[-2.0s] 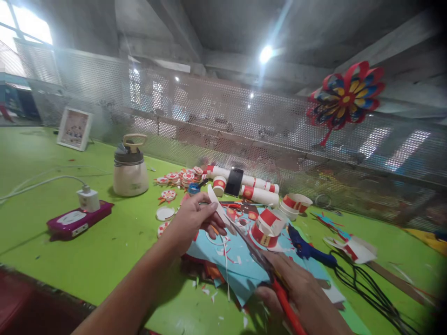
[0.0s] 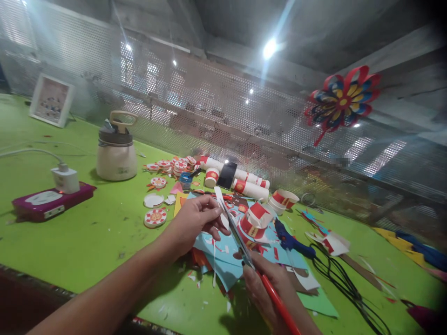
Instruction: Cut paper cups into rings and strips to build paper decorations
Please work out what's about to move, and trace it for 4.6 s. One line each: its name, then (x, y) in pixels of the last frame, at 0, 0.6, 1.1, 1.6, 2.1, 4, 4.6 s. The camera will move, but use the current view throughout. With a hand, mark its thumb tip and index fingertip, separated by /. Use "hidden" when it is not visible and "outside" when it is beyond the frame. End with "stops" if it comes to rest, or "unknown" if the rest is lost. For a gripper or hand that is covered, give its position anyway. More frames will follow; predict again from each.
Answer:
white paper strip: (222, 208) (221, 207) (221, 208) (220, 207) (222, 207) (229, 217) (227, 217)
left hand: (229, 211)/(222, 215) (229, 209)/(221, 215) (225, 208)/(219, 216) (225, 204)/(218, 209) (225, 202)/(219, 208) (236, 211)/(225, 218) (225, 202)/(219, 213)
right hand: (243, 264)/(234, 266) (241, 264)/(232, 267) (240, 264)/(228, 263) (242, 265)/(233, 266) (242, 263)/(229, 264) (241, 268)/(230, 254) (238, 269)/(228, 260)

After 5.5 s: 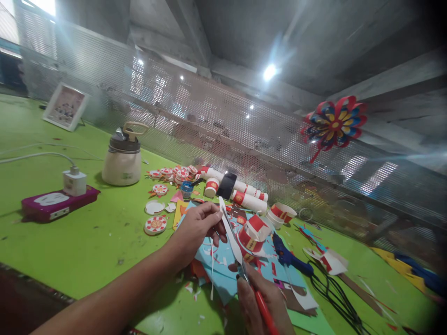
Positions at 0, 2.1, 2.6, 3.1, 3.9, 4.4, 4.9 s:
white paper strip: (230, 231) (233, 239) (233, 238) (234, 238) (232, 244) (230, 233) (227, 235)
scissors with red and yellow handles: (247, 277) (247, 274) (247, 273) (247, 273) (247, 273) (251, 269) (238, 268)
left hand: (228, 213)/(222, 222) (230, 217)/(223, 225) (230, 218)/(224, 225) (232, 221)/(225, 228) (230, 224)/(227, 231) (230, 217)/(226, 225) (230, 217)/(222, 222)
right hand: (237, 279)/(226, 271) (239, 264)/(226, 269) unknown

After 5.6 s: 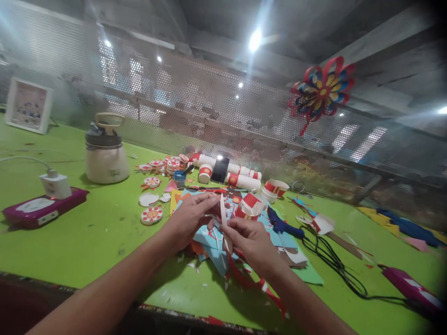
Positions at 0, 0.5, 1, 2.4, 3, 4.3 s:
white paper strip: (224, 219) (223, 222) (223, 219) (220, 218) (224, 208) (233, 224)
left hand: (222, 198)/(223, 211) (227, 209)/(224, 213) (222, 203)/(220, 205) (211, 198)/(210, 198) (214, 200)/(212, 200) (234, 227)/(229, 232)
right hand: (221, 226)/(221, 241) (221, 234)/(222, 241) (227, 233)/(229, 240) (226, 237)/(227, 241) (236, 216)/(231, 218) (244, 224)/(240, 228)

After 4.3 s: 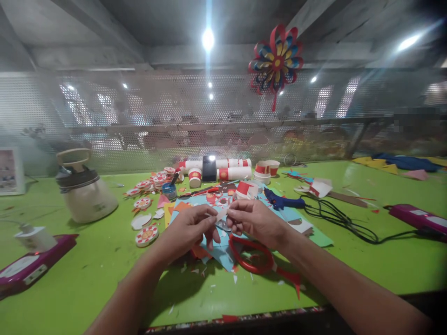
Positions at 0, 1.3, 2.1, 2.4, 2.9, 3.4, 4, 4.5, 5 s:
white paper strip: (219, 217) (220, 228) (213, 224) (213, 225) (206, 229) (208, 260) (214, 228) (205, 232) (196, 221)
scissors with red and yellow handles: (237, 244) (237, 244) (238, 240) (237, 240) (242, 231) (247, 233) (263, 242) stops
left hand: (221, 219)/(219, 226) (227, 216)/(225, 224) (218, 212)/(221, 214) (219, 214)/(215, 207) (211, 218)/(211, 219) (210, 243)/(206, 238) (214, 220)/(202, 215) (201, 219)/(192, 215) (200, 214)/(191, 211)
right hand: (227, 214)/(228, 218) (227, 205)/(234, 220) (246, 242)/(242, 233) (249, 250)/(232, 228) (252, 240)/(238, 221) (255, 240)/(247, 228) (214, 237)/(225, 256) (200, 234)/(214, 250) (194, 227)/(209, 243)

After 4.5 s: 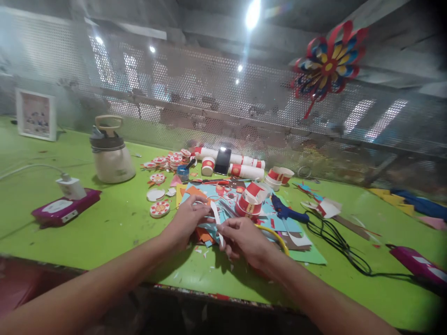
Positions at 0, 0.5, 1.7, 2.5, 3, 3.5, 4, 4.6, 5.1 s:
white paper strip: (217, 221) (211, 210) (209, 217) (207, 218) (209, 223) stops
blue and black marker: (191, 163) (191, 163) (190, 155) (236, 181) (234, 197) (233, 200) stops
left hand: (215, 209)/(207, 203) (216, 205)/(208, 200) (212, 211)/(208, 209) (214, 208)/(217, 206) stops
right hand: (214, 223)/(222, 239) (209, 215)/(218, 232) (189, 148)/(190, 147) (245, 175)/(244, 174) (238, 202)/(237, 191) (236, 206)/(235, 194) stops

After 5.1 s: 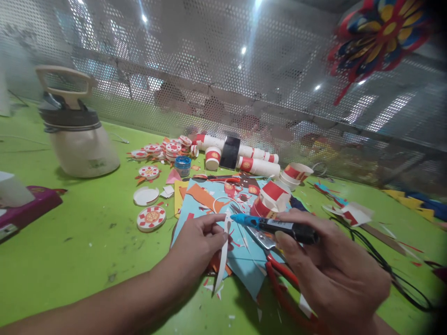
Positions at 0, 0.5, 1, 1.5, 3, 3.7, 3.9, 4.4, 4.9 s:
white paper strip: (224, 251) (226, 251) (226, 252) (224, 250) (226, 251) (226, 246) (225, 243) (227, 242) (225, 246)
blue and black marker: (275, 227) (273, 226) (272, 227) (279, 226) (281, 226) (289, 221) (290, 222) (289, 224) (273, 180)
left hand: (235, 234)/(231, 218) (237, 234)/(229, 218) (237, 235)/(230, 218) (234, 234)/(226, 217) (237, 236)/(230, 218) (237, 229)/(227, 214) (238, 227)/(229, 219) (237, 224)/(230, 214) (233, 229)/(228, 224)
right hand: (278, 236)/(282, 219) (275, 236)/(277, 220) (276, 235)/(279, 220) (283, 234)/(288, 218) (285, 236)/(288, 218) (293, 230)/(299, 214) (295, 233)/(301, 214) (295, 239)/(302, 220) (279, 193)/(279, 176)

